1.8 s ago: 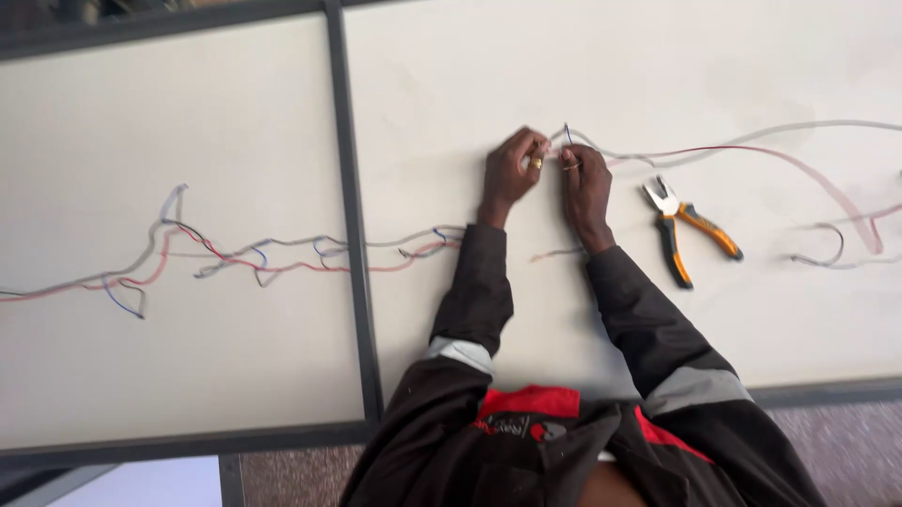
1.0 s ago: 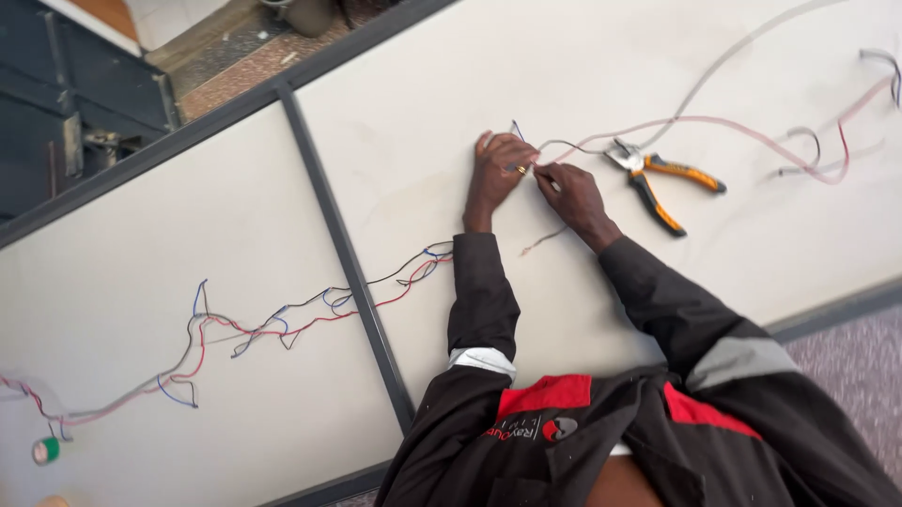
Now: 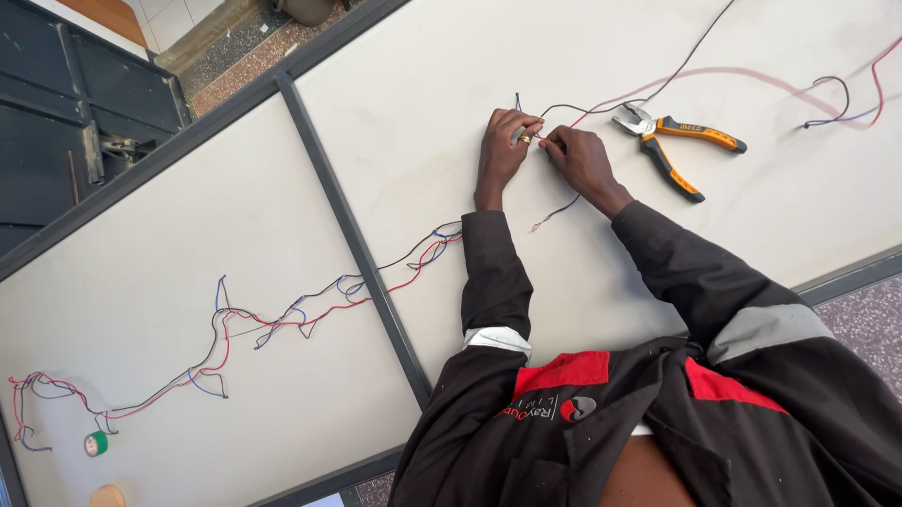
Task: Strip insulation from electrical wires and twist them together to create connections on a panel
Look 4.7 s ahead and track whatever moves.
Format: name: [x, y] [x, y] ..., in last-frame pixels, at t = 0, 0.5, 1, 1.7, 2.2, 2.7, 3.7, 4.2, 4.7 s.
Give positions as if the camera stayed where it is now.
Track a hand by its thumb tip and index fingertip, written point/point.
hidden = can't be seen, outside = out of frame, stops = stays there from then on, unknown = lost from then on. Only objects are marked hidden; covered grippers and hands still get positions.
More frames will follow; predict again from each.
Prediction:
right hand: [542, 141]/[549, 147] [539, 103]/[548, 106] [542, 103]/[547, 104] [544, 117]/[546, 119] [543, 119]/[552, 131] [546, 120]/[541, 103] [545, 119]/[542, 125] [553, 131]/[548, 143] [534, 130]/[545, 129]

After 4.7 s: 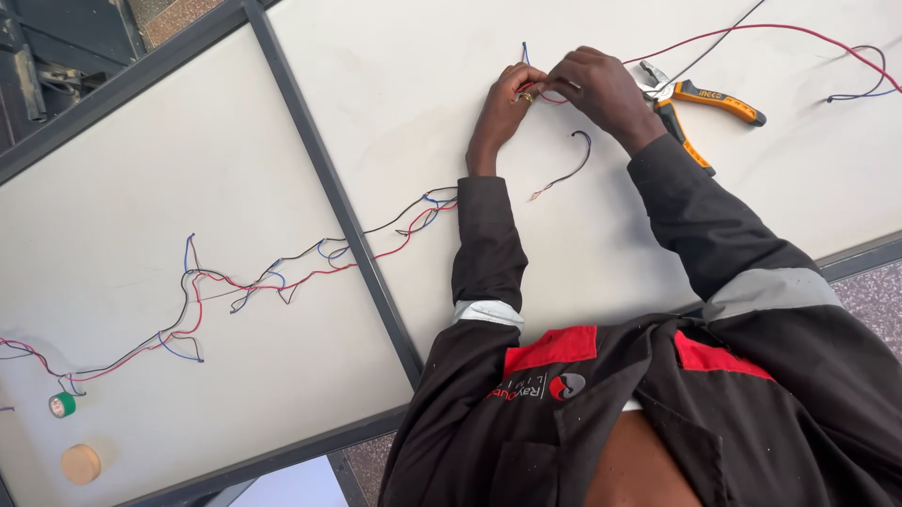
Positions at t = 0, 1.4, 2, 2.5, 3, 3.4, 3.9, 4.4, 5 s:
left hand: [542, 85]/[551, 84] [542, 83]/[547, 59] [534, 76]/[528, 57] [528, 77]/[536, 55] [536, 81]/[532, 60] [533, 78]/[523, 64] [530, 75]/[520, 62] [525, 77]/[520, 61] [526, 82]/[524, 65]
right hand: [541, 85]/[553, 84] [545, 72]/[557, 74] [573, 40]/[577, 35] [551, 69]/[544, 80] [546, 75]/[562, 77] [553, 71]/[551, 78] [541, 68]/[541, 77] [535, 71]/[531, 87] [542, 75]/[541, 83]

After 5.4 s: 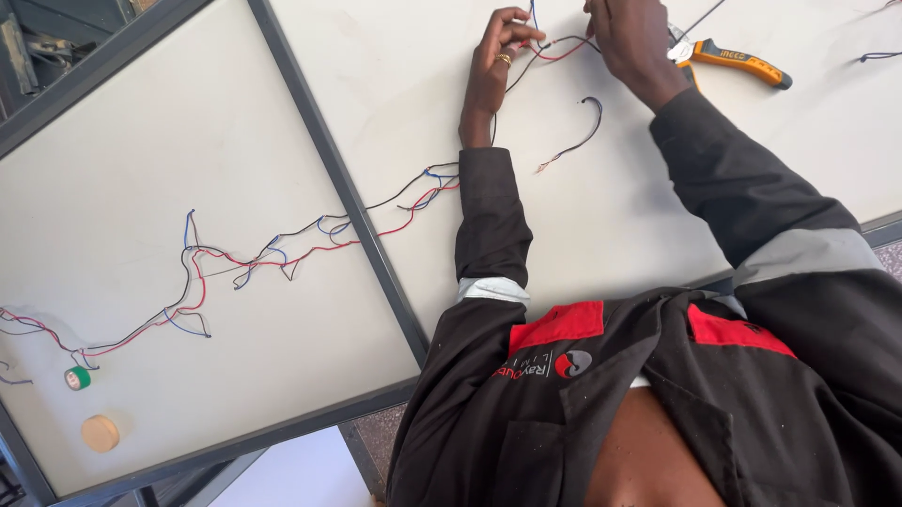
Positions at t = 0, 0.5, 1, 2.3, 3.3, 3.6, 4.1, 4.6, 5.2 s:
orange and black pliers: [703, 55] [703, 55] [703, 55] [703, 55] [753, 178] [725, 166] [667, 140] [670, 109] [656, 63]
long red and black wire harness: [438, 180] [441, 187] [452, 178] [453, 182] [458, 169] [457, 153] [445, 162] [455, 151] [455, 152]
left hand: [515, 54]/[528, 18] [503, 29]/[505, 20] [569, 67]/[586, 74] [599, 86]/[588, 75] [622, 75]/[613, 68] [614, 55]/[601, 49] [600, 65]/[586, 50] [620, 57]/[611, 51] [576, 43]/[579, 22]
right hand: outside/[592, 14] [614, 68]/[622, 56] [588, 99]/[594, 97] [688, 139]/[718, 124] [716, 190]/[725, 182] [695, 184]/[683, 165] [640, 139]/[638, 140] [642, 106]/[644, 114] [658, 81]/[665, 72]

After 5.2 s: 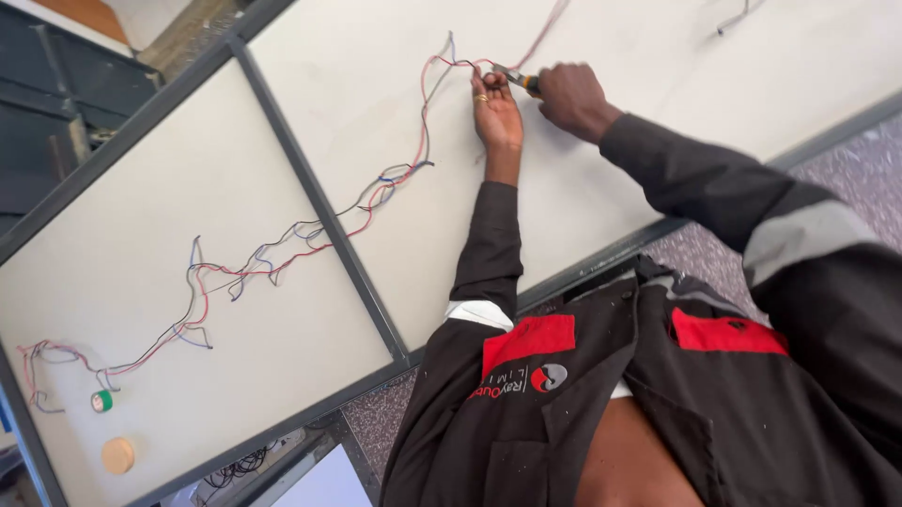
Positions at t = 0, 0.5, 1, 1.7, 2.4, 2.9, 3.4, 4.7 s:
orange and black pliers: [533, 85] [524, 82] [520, 74] [545, 104] [526, 100] [526, 94] [502, 89] [570, 102]
long red and black wire harness: [393, 179] [393, 181] [391, 183] [377, 168] [379, 170] [384, 175] [382, 176] [404, 176]
left hand: [476, 79]/[478, 64] [482, 95]/[482, 80] [468, 98]/[466, 90] [472, 81]/[462, 63] [472, 69]/[476, 65] [478, 74]/[480, 70] [443, 86]/[445, 70] [485, 95]/[498, 91]
right hand: [547, 100]/[552, 92] [537, 85]/[540, 79] [527, 91]/[537, 79] [541, 126]/[550, 120] [515, 114]/[527, 127] [513, 106]/[532, 107] [508, 95]/[516, 102] [567, 106]/[572, 84]

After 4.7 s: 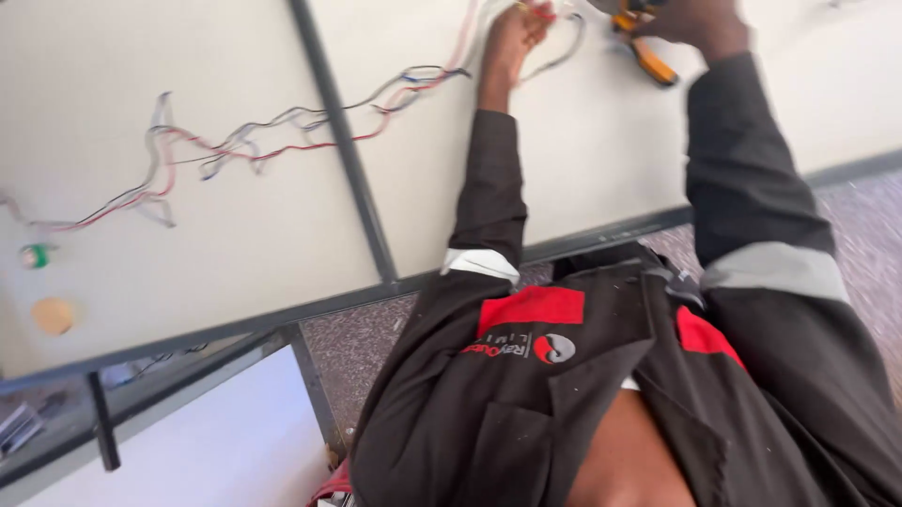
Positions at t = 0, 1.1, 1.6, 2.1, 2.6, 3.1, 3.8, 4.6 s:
orange and black pliers: [631, 25] [701, 13] stops
short blue and black wire: [569, 55] [566, 7] [570, 2] [578, 21] [582, 24] [591, 36] [591, 26] [584, 29]
left hand: outside [552, 29]/[557, 17] [527, 17]/[523, 17] [566, 5]/outside outside [591, 3]/[594, 8] [586, 6]/[589, 2] [562, 15]/outside
right hand: [623, 31]/[635, 5] [572, 28]/[571, 23] [600, 16]/[602, 40] [610, 7]/[609, 24] outside outside outside [576, 1]/outside

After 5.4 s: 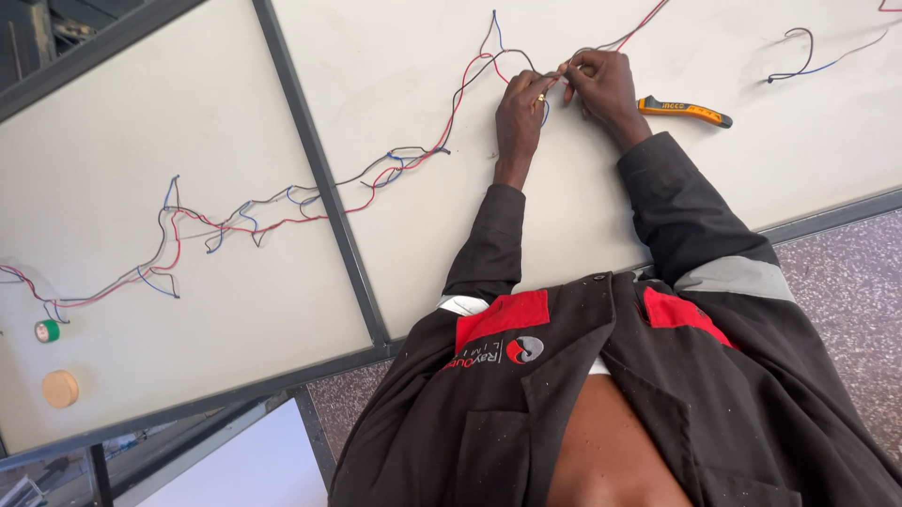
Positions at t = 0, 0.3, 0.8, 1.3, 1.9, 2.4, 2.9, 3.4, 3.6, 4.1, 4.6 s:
long red and black wire harness: [404, 159] [407, 161] [407, 162] [408, 160] [409, 158] [408, 155] [413, 154] [412, 153] [412, 142] [417, 154] [403, 133]
short blue and black wire: [547, 113] [547, 112] [548, 114] [548, 110] [548, 114] [542, 112] [545, 119] [543, 114] [543, 110] [551, 115] [535, 96]
left hand: [535, 101]/[558, 71] [531, 103]/[540, 81] [540, 92]/[552, 89] [542, 89]/[551, 82] [537, 95]/[554, 79] [538, 84]/[544, 83] [542, 91]/[551, 84] [542, 83]/[546, 82] [528, 89]/[546, 73] [545, 87]/[552, 77] [537, 59]/[536, 62]
right hand: [559, 63]/[563, 80] [552, 83]/[559, 78] [555, 77]/[562, 75] [568, 70]/[566, 73] [561, 78]/[564, 77] [553, 76]/[547, 72] [542, 100]/[549, 106] [554, 77]/[550, 83] [559, 81]/[548, 83] [552, 84]/[554, 83] [532, 66]/[544, 62]

